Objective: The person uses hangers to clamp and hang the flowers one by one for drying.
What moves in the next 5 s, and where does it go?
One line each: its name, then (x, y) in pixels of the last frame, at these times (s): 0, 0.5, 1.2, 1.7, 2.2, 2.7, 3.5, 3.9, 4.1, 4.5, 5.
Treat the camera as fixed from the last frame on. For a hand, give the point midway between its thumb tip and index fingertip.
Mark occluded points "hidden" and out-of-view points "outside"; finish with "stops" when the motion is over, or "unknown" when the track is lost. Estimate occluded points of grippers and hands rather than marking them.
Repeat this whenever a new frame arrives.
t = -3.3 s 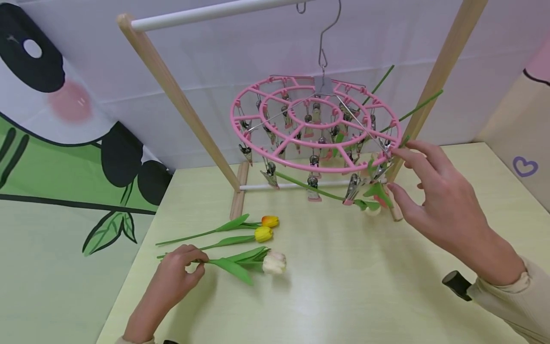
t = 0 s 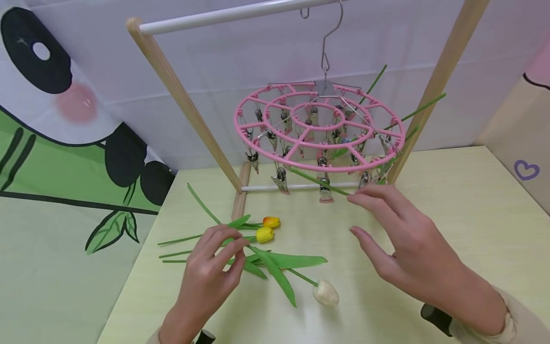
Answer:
white tulip: (257, 251) (265, 253) (275, 254) (283, 256) (285, 255) (277, 251) (276, 248) (278, 248) (280, 248) (286, 244) (291, 238)
left hand: (237, 245) (245, 246) (259, 247) (271, 252) (257, 250) (264, 245) (260, 235) (262, 235) (264, 234) (272, 231) (275, 226)
right hand: (342, 213) (312, 232) (280, 248) (273, 261) (278, 258) (274, 259) (300, 218) (314, 201) (315, 190) (320, 191) (322, 189)

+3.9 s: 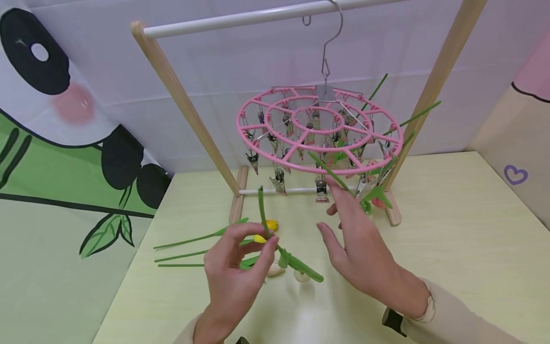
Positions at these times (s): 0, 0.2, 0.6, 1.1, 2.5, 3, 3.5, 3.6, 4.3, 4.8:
white tulip: (279, 248) (281, 249) (288, 245) (293, 239) (308, 226) (314, 222) (317, 220) (318, 220) (343, 205) (351, 201)
left hand: (263, 236) (266, 235) (273, 232) (276, 227) (291, 208) (295, 203) (297, 198) (298, 199) (289, 228) (274, 239)
right hand: (314, 202) (315, 192) (320, 193) (322, 190) (330, 205) (326, 206) (324, 206) (324, 206) (347, 184) (346, 201)

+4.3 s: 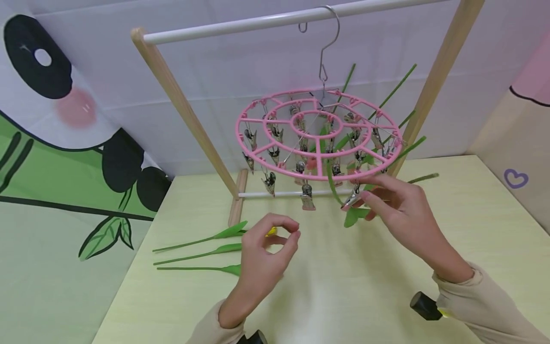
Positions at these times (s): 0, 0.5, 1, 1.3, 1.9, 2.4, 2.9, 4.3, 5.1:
white tulip: (345, 207) (354, 203) (377, 174) stops
left hand: (291, 230) (276, 241) (259, 247) (248, 253) (228, 259) (214, 260) (204, 264) (198, 273) (199, 267)
right hand: (348, 188) (348, 203) (329, 205) (334, 202) (336, 197) (329, 196) (334, 195) stops

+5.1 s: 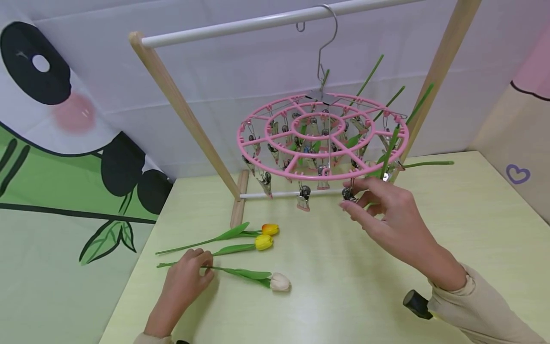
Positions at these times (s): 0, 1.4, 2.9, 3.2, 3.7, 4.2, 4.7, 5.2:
pale pink tulip: (226, 270) (235, 258) (249, 256) (253, 254) (257, 250) (265, 247) (269, 246) (277, 244)
left hand: (201, 269) (209, 257) (225, 251) (228, 249) (230, 242) (237, 236) (242, 234) (252, 232)

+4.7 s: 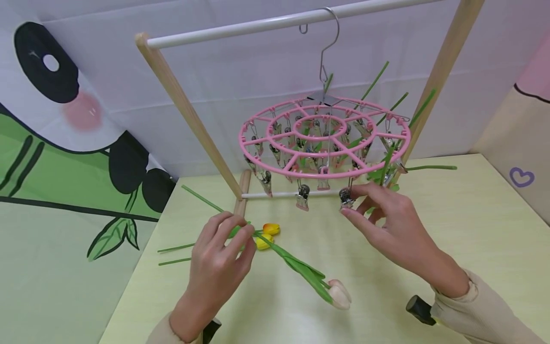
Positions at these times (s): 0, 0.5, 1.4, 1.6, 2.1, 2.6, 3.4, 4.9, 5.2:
pale pink tulip: (270, 245) (278, 242) (296, 241) (301, 242) (308, 243) (314, 243) (303, 241) (294, 235) (293, 235)
left hand: (243, 233) (254, 231) (276, 230) (281, 231) (290, 232) (291, 237) (290, 226) (281, 223) (280, 222)
right hand: (337, 204) (344, 203) (327, 222) (318, 228) (303, 246) (304, 246) (297, 244) (291, 192) (291, 189)

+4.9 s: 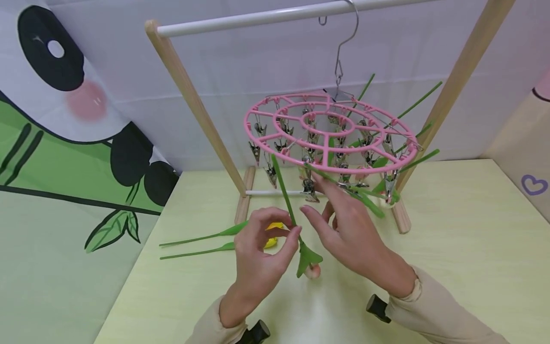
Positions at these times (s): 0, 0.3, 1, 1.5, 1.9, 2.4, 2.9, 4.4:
pale pink tulip: (299, 238) (298, 238) (294, 239) (289, 233) (290, 231) (292, 228) (302, 228) hidden
left hand: (286, 224) (285, 223) (277, 222) (272, 216) (272, 213) (273, 209) (280, 206) unknown
right hand: (298, 192) (298, 189) (299, 199) (312, 205) (316, 204) (324, 201) (326, 201) unknown

